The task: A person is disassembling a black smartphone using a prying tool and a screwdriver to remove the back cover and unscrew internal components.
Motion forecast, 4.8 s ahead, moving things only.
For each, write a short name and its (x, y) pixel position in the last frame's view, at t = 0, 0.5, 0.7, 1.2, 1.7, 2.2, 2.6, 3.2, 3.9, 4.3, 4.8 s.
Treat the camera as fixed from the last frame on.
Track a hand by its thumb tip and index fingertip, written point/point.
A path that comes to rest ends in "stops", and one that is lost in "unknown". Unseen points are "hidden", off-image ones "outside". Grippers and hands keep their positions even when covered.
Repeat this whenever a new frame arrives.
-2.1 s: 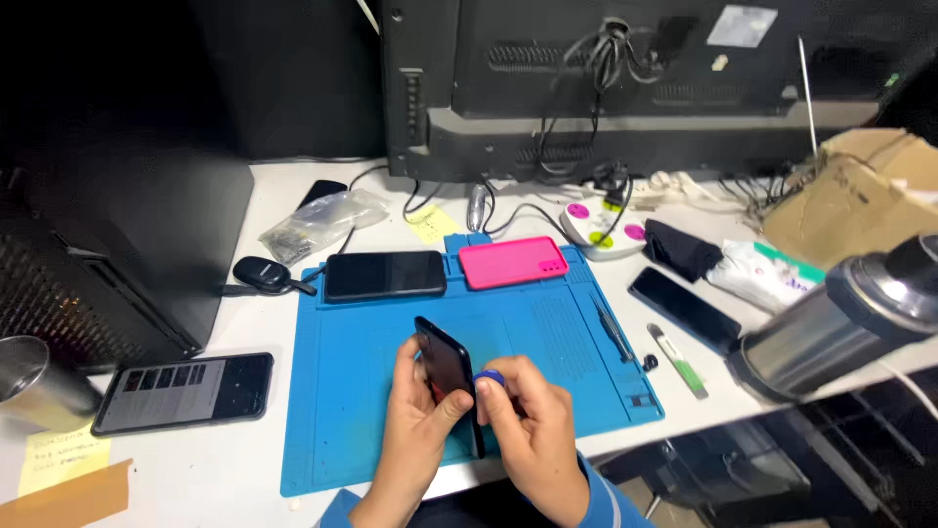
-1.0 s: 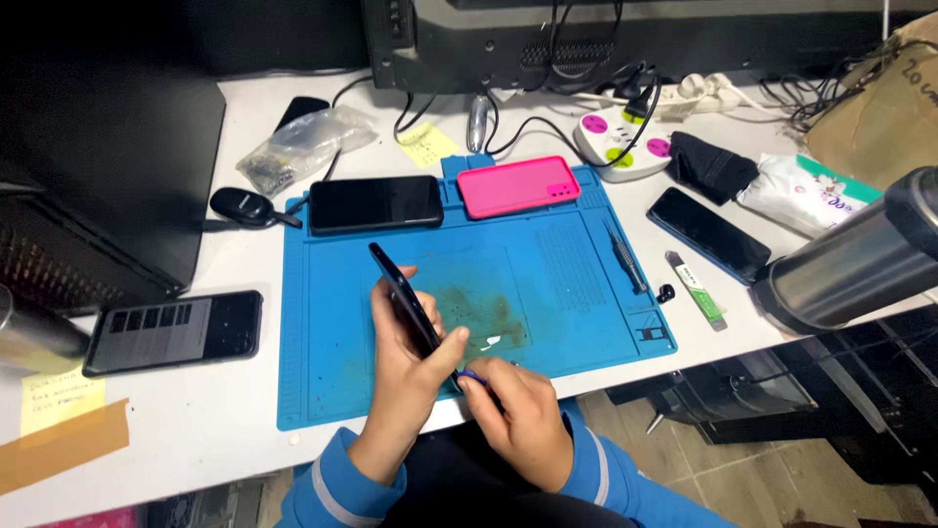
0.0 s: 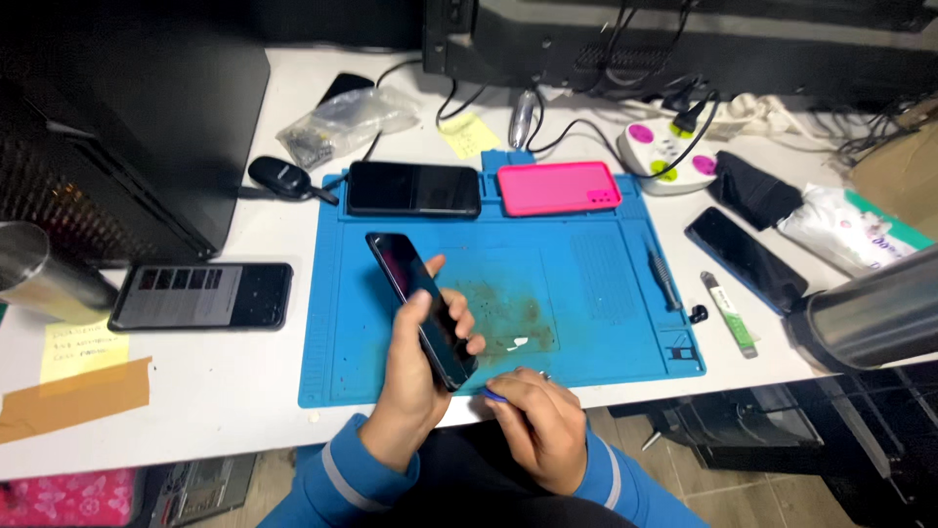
black smartphone under repair: (422, 308) (417, 308) (416, 309) (417, 314) (446, 308) (463, 318) (467, 328) stops
blue plastic prying pick: (492, 395) (477, 398) (477, 397) (476, 397) (483, 377) (512, 332) (528, 342) (521, 369) (512, 367) (512, 363) (500, 365)
left hand: (427, 292)/(442, 260) (409, 299)/(420, 252) (412, 305)/(418, 253) (397, 310)/(420, 259) (426, 314)/(421, 272) (497, 372)/(434, 276) (515, 366)/(432, 281) (511, 354)/(436, 259) (495, 333)/(484, 291) (499, 335)/(481, 291) (503, 335)/(483, 293)
right hand: (493, 399)/(491, 388) (475, 402)/(469, 398) (474, 399)/(469, 401) (473, 402)/(472, 409) (482, 381)/(477, 388) (509, 337)/(511, 342) (525, 345)/(534, 370) (522, 371)/(522, 385) (515, 369)/(509, 377) (512, 364)/(521, 384) (505, 359)/(510, 354)

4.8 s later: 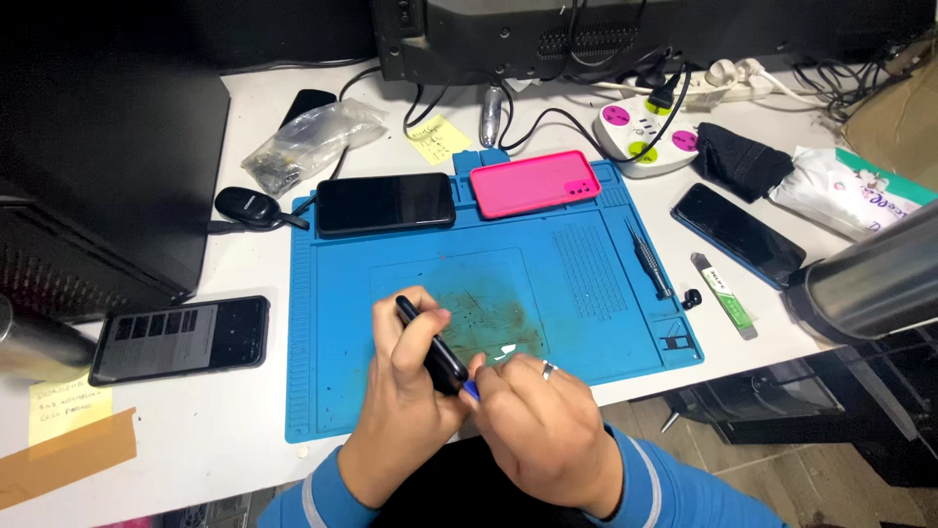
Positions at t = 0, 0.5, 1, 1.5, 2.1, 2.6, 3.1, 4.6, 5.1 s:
black smartphone under repair: (437, 352) (439, 356) (434, 358) (440, 356) (444, 342) (429, 364) (432, 364) (460, 348) (452, 369)
blue plastic prying pick: (471, 389) (485, 383) (483, 388) (481, 382) (559, 335) (487, 399) (481, 399) (538, 332) (526, 388)
left hand: (477, 353)/(445, 316) (482, 357)/(443, 318) (481, 361)/(438, 323) (486, 362)/(447, 318) (488, 363)/(447, 294) (476, 370)/(439, 297) (471, 360)/(440, 312) (508, 358)/(442, 295) (509, 396)/(448, 316)
right hand: (475, 382)/(481, 376) (482, 389)/(478, 409) (479, 392)/(478, 406) (478, 391)/(485, 392) (574, 340)/(542, 350) (492, 402)/(496, 405) (481, 403)/(485, 403) (551, 334)/(516, 340) (539, 386)/(523, 392)

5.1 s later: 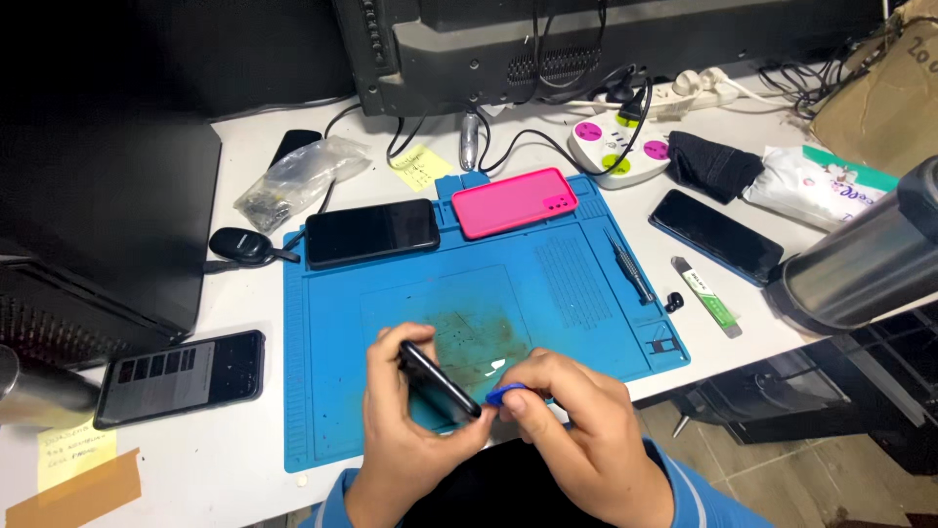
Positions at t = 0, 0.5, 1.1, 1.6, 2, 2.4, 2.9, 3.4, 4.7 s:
black smartphone under repair: (437, 383) (443, 406) (447, 398) (461, 397) (461, 392) (455, 389) (476, 394) (501, 398) (466, 381)
blue plastic prying pick: (503, 395) (509, 428) (511, 428) (518, 429) (519, 422) (512, 423) (526, 414) (539, 400) (485, 327)
left hand: (494, 405)/(430, 332) (502, 419)/(436, 353) (501, 417)/(437, 351) (515, 414)/(443, 354) (507, 404)/(441, 350) (500, 408)/(436, 348) (505, 421)/(453, 353) (524, 410)/(482, 357) (524, 407)/(452, 322)
right hand: (514, 391)/(501, 399) (516, 426)/(506, 429) (514, 430)/(507, 426) (524, 438)/(519, 420) (523, 427)/(514, 417) (515, 430)/(510, 406) (531, 416)/(523, 439) (540, 410)/(545, 416) (485, 343)/(495, 339)

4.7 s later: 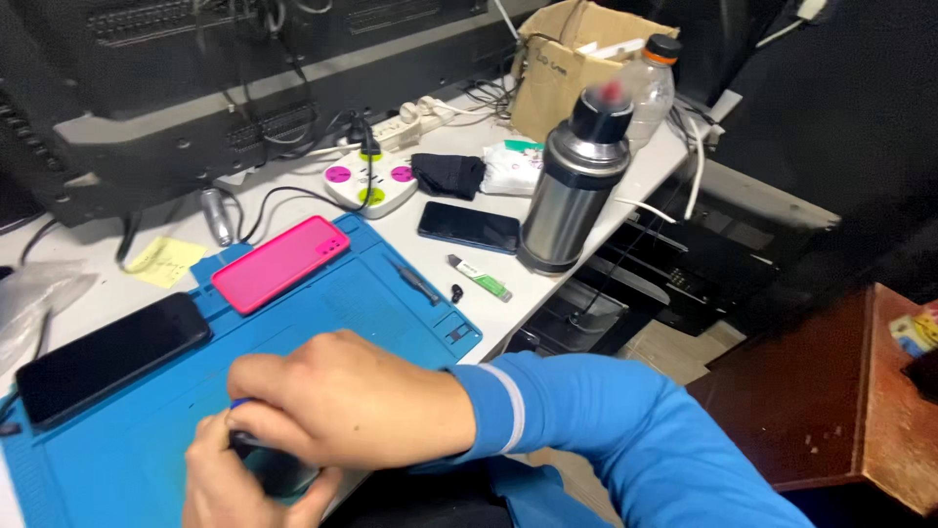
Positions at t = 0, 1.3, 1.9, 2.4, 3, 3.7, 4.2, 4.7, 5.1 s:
black smartphone under repair: (270, 462) (230, 445) (207, 468) (234, 474) (269, 472) (261, 444) (234, 419) (233, 432) (240, 438)
black phone back cover: hidden hidden hidden hidden hidden hidden (222, 434) (212, 455) (225, 455)
blue plastic prying pick: (239, 403) (354, 369) hidden hidden hidden hidden hidden hidden hidden
left hand: (342, 453)/(233, 411) (290, 461)/(191, 373) (198, 510)/(197, 382) (257, 489)/(282, 403) (284, 488)/(286, 426) (254, 480)/(273, 415) (219, 479)/(223, 405) (254, 478)/(218, 408) (244, 499)/(240, 420)
right hand: (239, 420)/(262, 409) (349, 364)/(346, 366) (263, 458)/(222, 422) (235, 445)/(211, 453) (270, 409)/(280, 429) (229, 431)/(220, 353) (205, 476)/(202, 382) (214, 499)/(213, 357) (212, 506)/(211, 402)

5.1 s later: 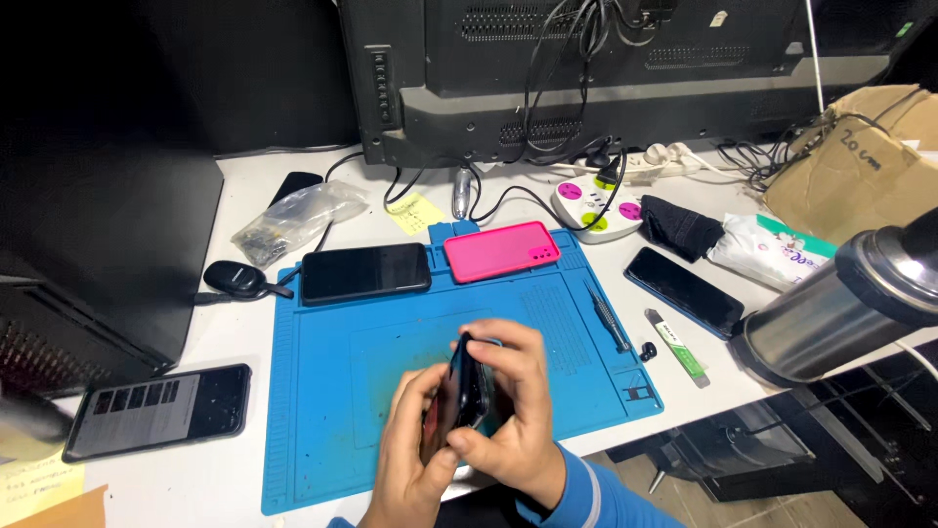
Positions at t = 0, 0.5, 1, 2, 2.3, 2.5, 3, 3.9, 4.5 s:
black smartphone under repair: (469, 390) (461, 406) (461, 404) (553, 375) (554, 377) (553, 379) (501, 377) (442, 407) (455, 417)
black phone back cover: (450, 396) (446, 413) (388, 397) (375, 353) (380, 327) (383, 329) (376, 333) stops
blue plastic prying pick: hidden hidden (524, 384) hidden hidden hidden hidden (646, 378) (636, 391)
left hand: (452, 442)/(451, 369) (450, 449)/(461, 381) (373, 410)/(414, 373) (363, 393)/(376, 376) (392, 370)/(408, 347) (388, 372)/(403, 344) (444, 411)/(453, 391) (410, 464)/(399, 379) (419, 468)/(420, 380)
right hand: (457, 439)/(469, 351) (446, 444)/(470, 370) (423, 427)/(489, 312) (562, 355)/(575, 291) (560, 359)/(577, 293) (563, 362)/(573, 292) (570, 342)/(547, 299) (650, 371)/(647, 377) (634, 353)/(636, 352)

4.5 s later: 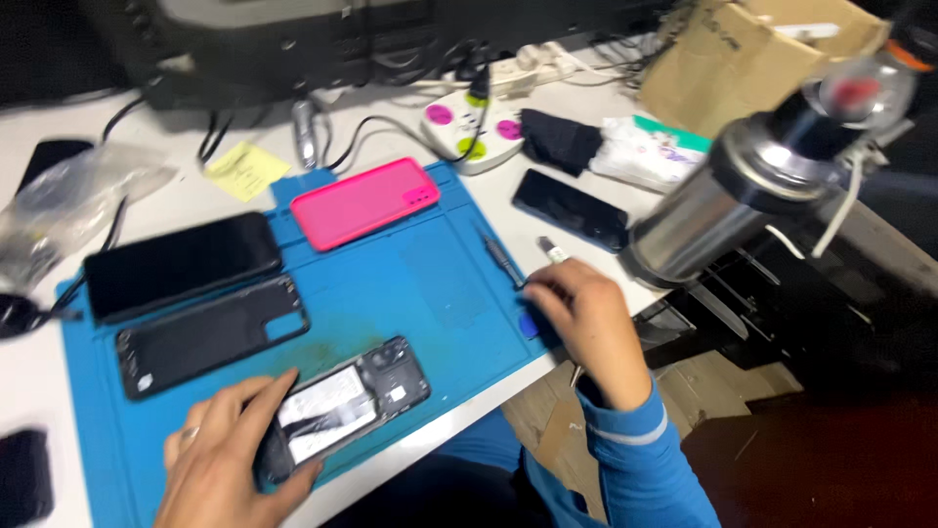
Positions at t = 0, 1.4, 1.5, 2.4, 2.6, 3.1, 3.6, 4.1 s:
dark precision screwdriver: (503, 261) (292, 367) (305, 355) (305, 336) (305, 337) (291, 374) (286, 359) (285, 355)
left hand: (314, 470)/(293, 375) (247, 437)/(260, 427) (261, 425)/(272, 409) (341, 484)/(328, 471) stops
right hand: (523, 291)/(526, 289) (239, 419)/(228, 377) (245, 405)/(234, 397) (272, 361)/(272, 361) (271, 364)/(270, 361) (248, 397)/(247, 399) (257, 368)/(243, 374) (264, 356)/(233, 359)

